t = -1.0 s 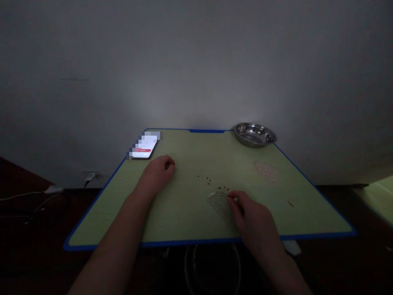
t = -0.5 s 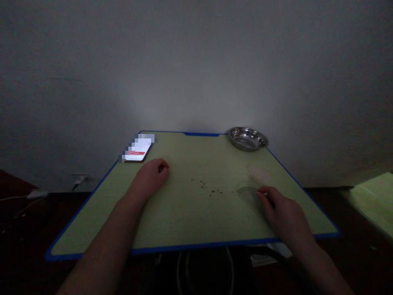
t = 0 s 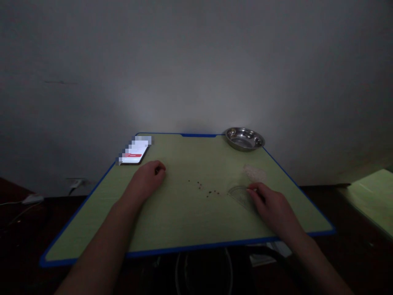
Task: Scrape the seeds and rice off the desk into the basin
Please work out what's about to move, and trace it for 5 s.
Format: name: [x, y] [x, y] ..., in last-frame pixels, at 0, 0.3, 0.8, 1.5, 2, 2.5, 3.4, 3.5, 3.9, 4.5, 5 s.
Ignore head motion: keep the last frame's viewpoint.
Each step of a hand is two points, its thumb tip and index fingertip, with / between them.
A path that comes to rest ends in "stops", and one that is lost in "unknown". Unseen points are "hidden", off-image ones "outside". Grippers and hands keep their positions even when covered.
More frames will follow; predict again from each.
clear plastic protractor: [241, 197] [242, 201] [234, 204] [235, 210] [238, 207] [239, 221] [235, 223] [238, 217] [230, 222] [229, 229] [227, 229]
right hand: [249, 191]/[247, 192] [250, 195]/[247, 198] [244, 196]/[240, 197] [242, 200]/[237, 201] [246, 200]/[241, 201] [244, 208]/[239, 211] [239, 211]/[234, 214] [242, 207]/[237, 208] [235, 211]/[231, 211] [236, 216]/[230, 217] [234, 216]/[229, 217]

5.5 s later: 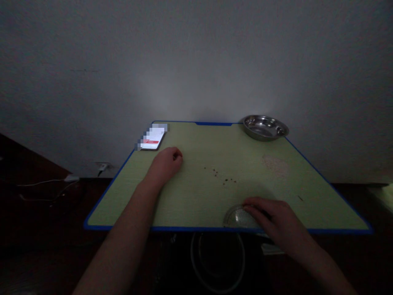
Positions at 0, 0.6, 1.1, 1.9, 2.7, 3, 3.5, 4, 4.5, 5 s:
clear plastic protractor: [239, 219] [240, 223] [264, 213] [221, 201] [251, 183] [250, 186] [250, 181] [273, 170] [266, 169] [249, 160]
left hand: [179, 157]/[182, 158] [180, 153]/[175, 156] [180, 153]/[176, 159] [179, 156]/[174, 164] stops
right hand: [246, 207]/[239, 209] [252, 214]/[245, 216] [279, 221]/[279, 220] [230, 201]/[222, 193] [258, 180]/[254, 175] [257, 184]/[251, 179] [253, 174]/[249, 168] [276, 166]/[270, 164] [270, 166]/[270, 166] [252, 156]/[250, 158]

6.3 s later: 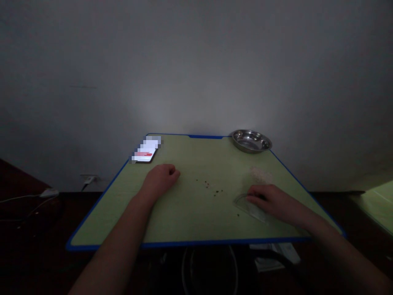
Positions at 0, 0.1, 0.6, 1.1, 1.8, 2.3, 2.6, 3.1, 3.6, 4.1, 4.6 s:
clear plastic protractor: [249, 206] [250, 212] [234, 232] [214, 209] [220, 172] [213, 179] [209, 188] [216, 185] [195, 190] [198, 205] [231, 210]
left hand: [176, 172]/[171, 179] [176, 172]/[171, 179] [176, 172]/[173, 180] [176, 173]/[172, 180] [177, 168]/[173, 179] [167, 165]/[168, 151] [166, 170]/[171, 157] [168, 164]/[164, 167] [168, 161]/[167, 171] [171, 165]/[169, 173] [172, 166]/[170, 174]
right hand: [247, 197]/[252, 206] [246, 203]/[252, 212] [228, 224]/[235, 232] [215, 203]/[220, 209] [221, 167]/[226, 174] [214, 174]/[218, 181] [209, 181]/[214, 187] [216, 179]/[220, 185] [198, 182]/[193, 177] [201, 197]/[197, 192] [234, 202]/[229, 197]

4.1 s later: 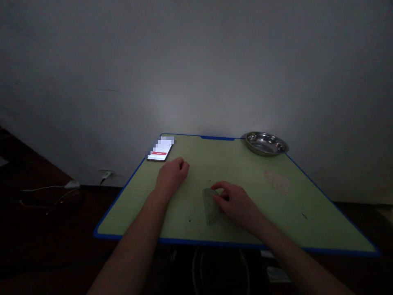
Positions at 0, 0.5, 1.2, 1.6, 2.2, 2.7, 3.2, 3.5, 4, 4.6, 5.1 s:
clear plastic protractor: [211, 204] [244, 212] [272, 196] [257, 198] [272, 183] [275, 175] [265, 166] [269, 168] [247, 181] [242, 187] [216, 181]
right hand: [214, 196]/[210, 191] [248, 204]/[243, 199] [274, 189]/[267, 182] [259, 191]/[252, 188] [274, 177]/[269, 176] [276, 170]/[272, 169] [269, 164]/[265, 163] [272, 163]/[270, 159] [247, 175]/[241, 176] [242, 178]/[238, 182] [218, 175]/[217, 177]

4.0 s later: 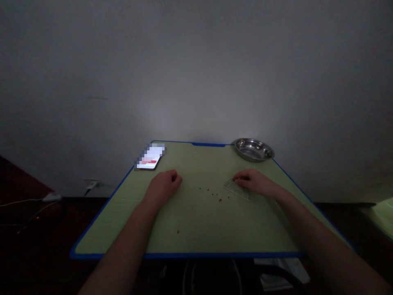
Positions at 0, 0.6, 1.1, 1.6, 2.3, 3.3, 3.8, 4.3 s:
clear plastic protractor: [237, 188] [232, 194] [207, 189] [232, 184] [233, 181] [203, 173] [202, 172] [213, 171]
small dark seeds: [214, 195] [215, 197] [216, 198] [231, 196] [229, 199] stops
right hand: [237, 182]/[232, 183] [231, 186]/[228, 190] [208, 183]/[208, 185] [234, 178]/[236, 182] [235, 173]/[233, 177] [205, 165]/[203, 169] [204, 166]/[203, 171] [216, 165]/[215, 168]

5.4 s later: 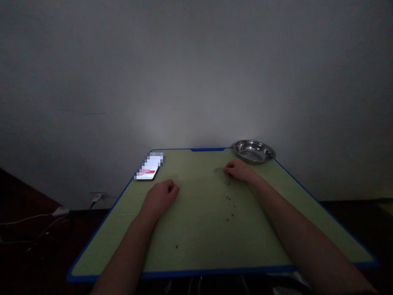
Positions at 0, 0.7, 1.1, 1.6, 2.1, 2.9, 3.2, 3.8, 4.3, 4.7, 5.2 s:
clear plastic protractor: [223, 175] [255, 186] [260, 177] [252, 165] [242, 169] [238, 175] [240, 172] [244, 175] [250, 177] [259, 178] [248, 191]
right hand: [225, 169]/[225, 174] [258, 181]/[263, 189] [261, 172]/[266, 181] [250, 162]/[251, 163] [244, 166]/[244, 169] [241, 171]/[241, 174] [244, 169]/[242, 172] [246, 171]/[243, 174] [253, 171]/[252, 175] [259, 172]/[257, 175] [252, 191]/[254, 196]

